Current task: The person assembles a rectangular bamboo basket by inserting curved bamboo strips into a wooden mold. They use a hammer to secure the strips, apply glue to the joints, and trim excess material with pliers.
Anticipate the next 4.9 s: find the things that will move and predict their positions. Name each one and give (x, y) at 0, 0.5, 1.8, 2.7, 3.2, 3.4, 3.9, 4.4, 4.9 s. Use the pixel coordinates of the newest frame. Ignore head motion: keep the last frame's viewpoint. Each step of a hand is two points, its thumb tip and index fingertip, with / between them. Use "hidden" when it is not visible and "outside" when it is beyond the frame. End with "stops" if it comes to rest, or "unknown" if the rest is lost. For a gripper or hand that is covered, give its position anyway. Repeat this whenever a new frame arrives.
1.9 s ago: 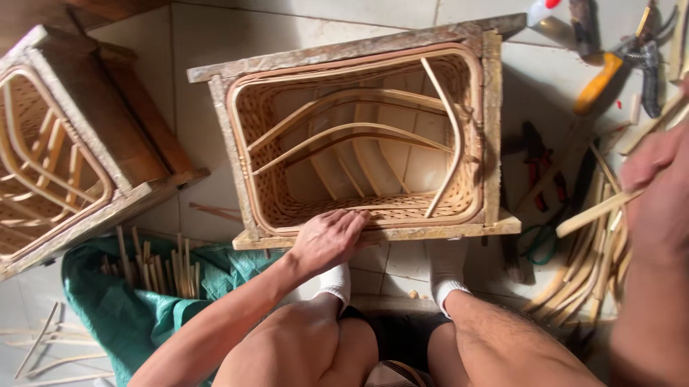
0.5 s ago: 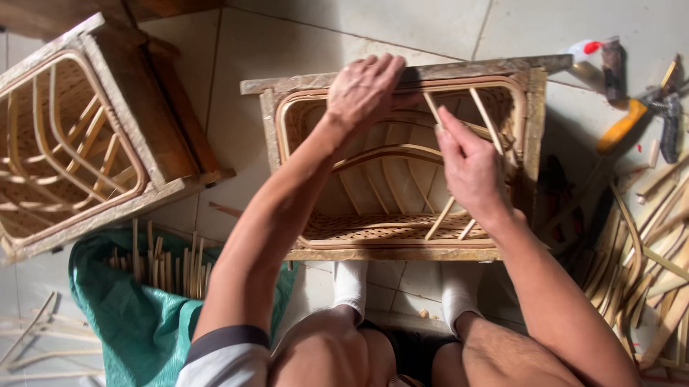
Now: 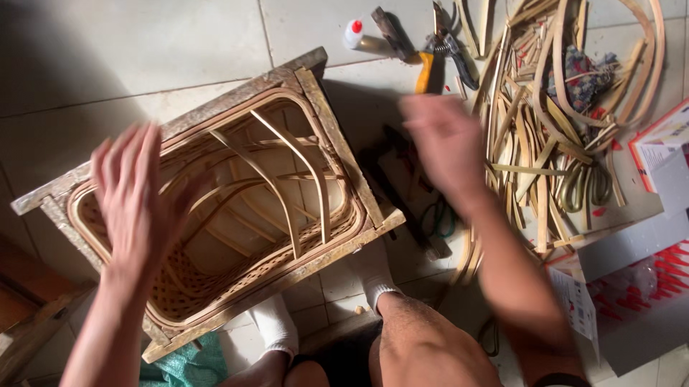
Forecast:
curved bamboo strip: hidden hidden (250, 169) (241, 208) (248, 176) stops
thin bamboo strip: hidden hidden hidden hidden hidden (527, 134) (396, 193) hidden hidden
left hand: (210, 179)/(165, 137) (246, 310)/(235, 275) (219, 215)/(213, 180) (180, 168)/(186, 135) (244, 303)/(230, 271) (241, 302)/(228, 274) (295, 285)/(279, 253) (253, 302)/(236, 277) (259, 288)/(242, 260)
right hand: (404, 130)/(404, 123) (465, 181)/(468, 172) (233, 160)/(217, 133) (216, 199)/(207, 153) (510, 175)/(508, 162) (530, 147)/(528, 151) (395, 100)/(392, 63) (498, 144)/(506, 130) (510, 211)/(510, 211)

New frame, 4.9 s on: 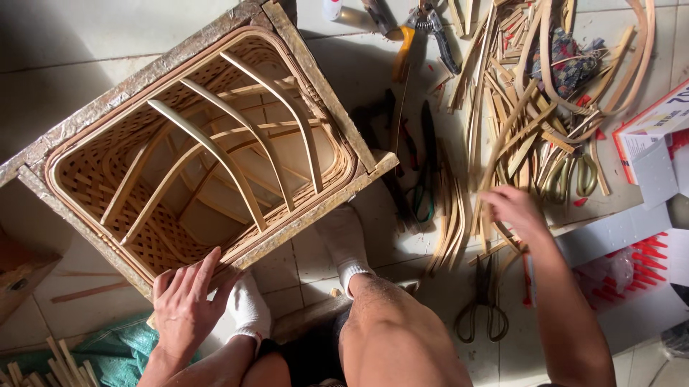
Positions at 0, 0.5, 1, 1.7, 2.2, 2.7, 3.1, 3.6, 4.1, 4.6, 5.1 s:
curved bamboo strip: hidden hidden (491, 113) (496, 20) (152, 145) (143, 195) (169, 208) (198, 197) (156, 189) stops
curved bamboo strip: hidden hidden hidden outside outside outside outside outside outside (321, 60) (114, 226)
left hand: (233, 274)/(213, 245) (223, 278)/(228, 250) (222, 272)/(221, 247) (218, 287)/(225, 260) (237, 283)/(211, 261) (224, 301)/(199, 275) (135, 157)/(120, 121) (100, 165)/(115, 126) (218, 307)/(192, 276) (209, 294)/(189, 273) (202, 306)/(182, 291)
right hand: (484, 193)/(484, 195) (465, 158)/(469, 155) (498, 119)/(498, 117) (495, 39)/(499, 33) (163, 117)/(150, 75) (122, 147)/(100, 120) (132, 165)/(115, 139) (134, 167)/(143, 173) outside (333, 40)/(326, 12) (82, 187)/(52, 161)

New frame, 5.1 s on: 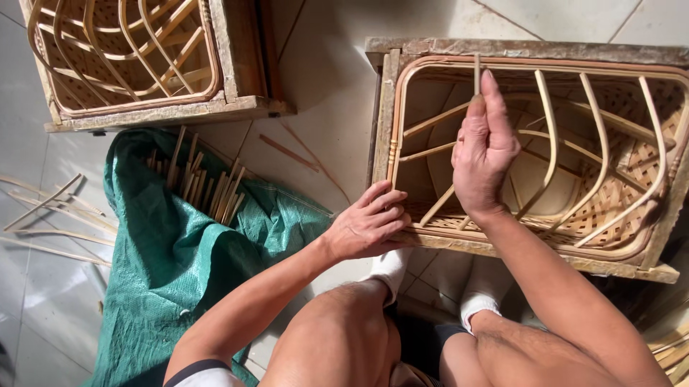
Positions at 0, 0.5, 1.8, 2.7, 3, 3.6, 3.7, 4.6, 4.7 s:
curved bamboo strip: (472, 151) (453, 149) (435, 143) stops
hammer with wooden handle: (584, 280) (584, 280) (584, 280) (577, 275) (571, 271) (383, 153) (382, 149) (470, 67) (552, 63)
left hand: (403, 239)/(407, 217) (405, 220)/(406, 188) (383, 238)/(399, 216) (366, 208)/(359, 178) (339, 192)/(356, 181) (328, 190)/(348, 186) (330, 191)/(348, 186) (331, 69)/(328, 51) (363, 31)/(366, 19)
right hand: (476, 103)/(487, 70) (455, 114)/(462, 82) (582, 287)/(598, 285) (664, 324)/(679, 319) (518, 294)/(523, 257) (402, 171)/(393, 139) (403, 167)/(395, 136) (478, 80)/(472, 58) (555, 75)/(545, 80)

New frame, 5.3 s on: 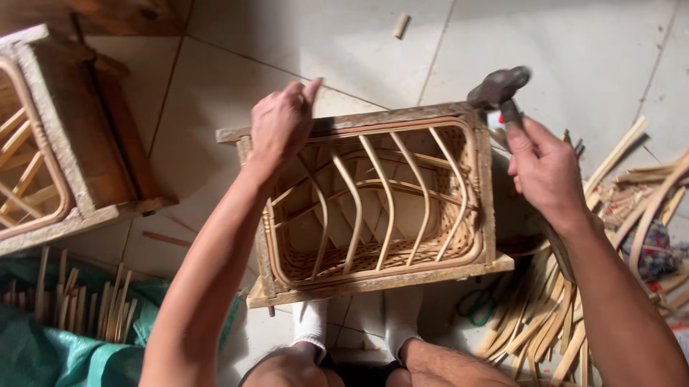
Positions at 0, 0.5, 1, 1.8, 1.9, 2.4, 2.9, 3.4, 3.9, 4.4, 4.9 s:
wooden mold with woven basket: (371, 202) (371, 202) (371, 202) (336, 167) (339, 164) (349, 154) (355, 153) (356, 155) (355, 142) (365, 133) (354, 154)
hammer with wooden handle: (522, 140) (543, 255) (489, 327) (525, 145) (513, 136) (480, 265) (479, 93) (358, 60) (260, 59) (290, 134) (442, 317)
left hand: (321, 84)/(305, 103) (321, 308)/(333, 286) (327, 302)/(340, 284) (266, 243)/(237, 215) (292, 237)/(261, 207) (278, 163)/(253, 121) (296, 239)/(273, 205) (293, 246)/(275, 213) (291, 242)/(274, 210) (259, 235)/(279, 215) (275, 281)/(267, 259)
right hand: (508, 133)/(500, 135) (531, 255)/(522, 247) (475, 327)/(480, 300) (506, 137)/(513, 142) (494, 124)/(503, 132) (470, 254)/(464, 253) (467, 73)/(466, 95) (325, 44)/(339, 63) (246, 60)/(268, 78) (287, 146)/(274, 127) (435, 319)/(429, 301)

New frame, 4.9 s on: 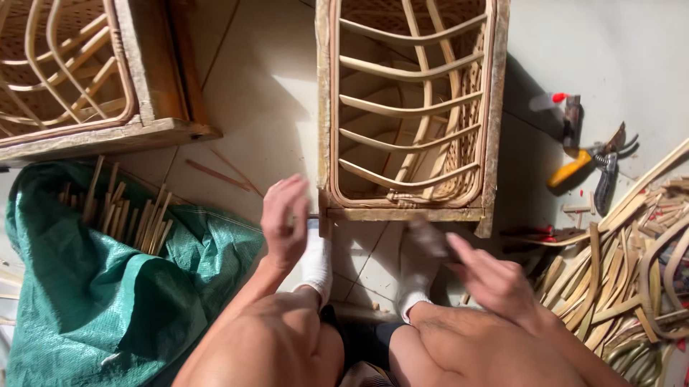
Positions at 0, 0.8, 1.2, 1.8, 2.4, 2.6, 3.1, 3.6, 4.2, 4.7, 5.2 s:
wooden mold with woven basket: (411, 97) (415, 106) (413, 109) (413, 109) (410, 115) (412, 115) (406, 115) (408, 117) (407, 120) stops
hammer with wooden handle: (463, 263) (520, 230) (467, 265) stops
small glue bottle with red cap: (546, 101) (546, 101) (546, 101) (521, 50) outside outside outside outside outside outside outside
left hand: (315, 204)/(309, 184) (362, 228)/(365, 198) (359, 234)/(363, 202) (327, 105)/(297, 60) (329, 16)/outside (331, 16)/outside (331, 16)/outside (335, 19)/outside (341, 23)/outside stops
right hand: (457, 262)/(456, 242) (515, 226)/(526, 212) (522, 174)/(527, 174) (504, 66)/(527, 45) (405, 5)/outside (402, 0)/outside outside outside (468, 1)/outside (475, 2)/outside (503, 2)/outside

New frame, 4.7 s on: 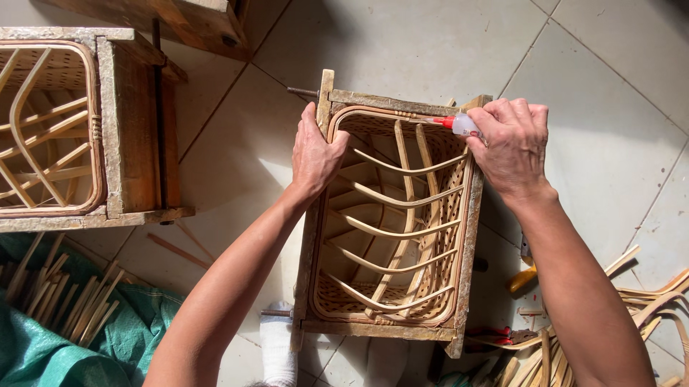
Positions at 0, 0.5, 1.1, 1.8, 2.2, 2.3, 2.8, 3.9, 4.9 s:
wooden mold with woven basket: (393, 215) (392, 215) (392, 208) (393, 211) (394, 208) (394, 206) (394, 203) (407, 213) (404, 221)
small glue bottle with red cap: (464, 125) (486, 129) (493, 193) (488, 242) (482, 254) (482, 279) (475, 319) outside (492, 352)
left hand: (340, 133)/(310, 102) (340, 133)/(309, 101) (342, 128)/(310, 98) (342, 132)/(310, 101) (343, 135)/(309, 102) (343, 134)/(309, 102) (342, 136)/(316, 113) (338, 338)/(317, 286) (335, 328)/(314, 276)
right hand: (462, 133)/(473, 121) (485, 135)/(494, 125) (492, 188)/(484, 193) (489, 229)/(481, 235) (482, 250)/(477, 257) (482, 271)/(476, 275) (475, 310)/(468, 311) (485, 382)/(481, 378) (502, 366)/(497, 338)

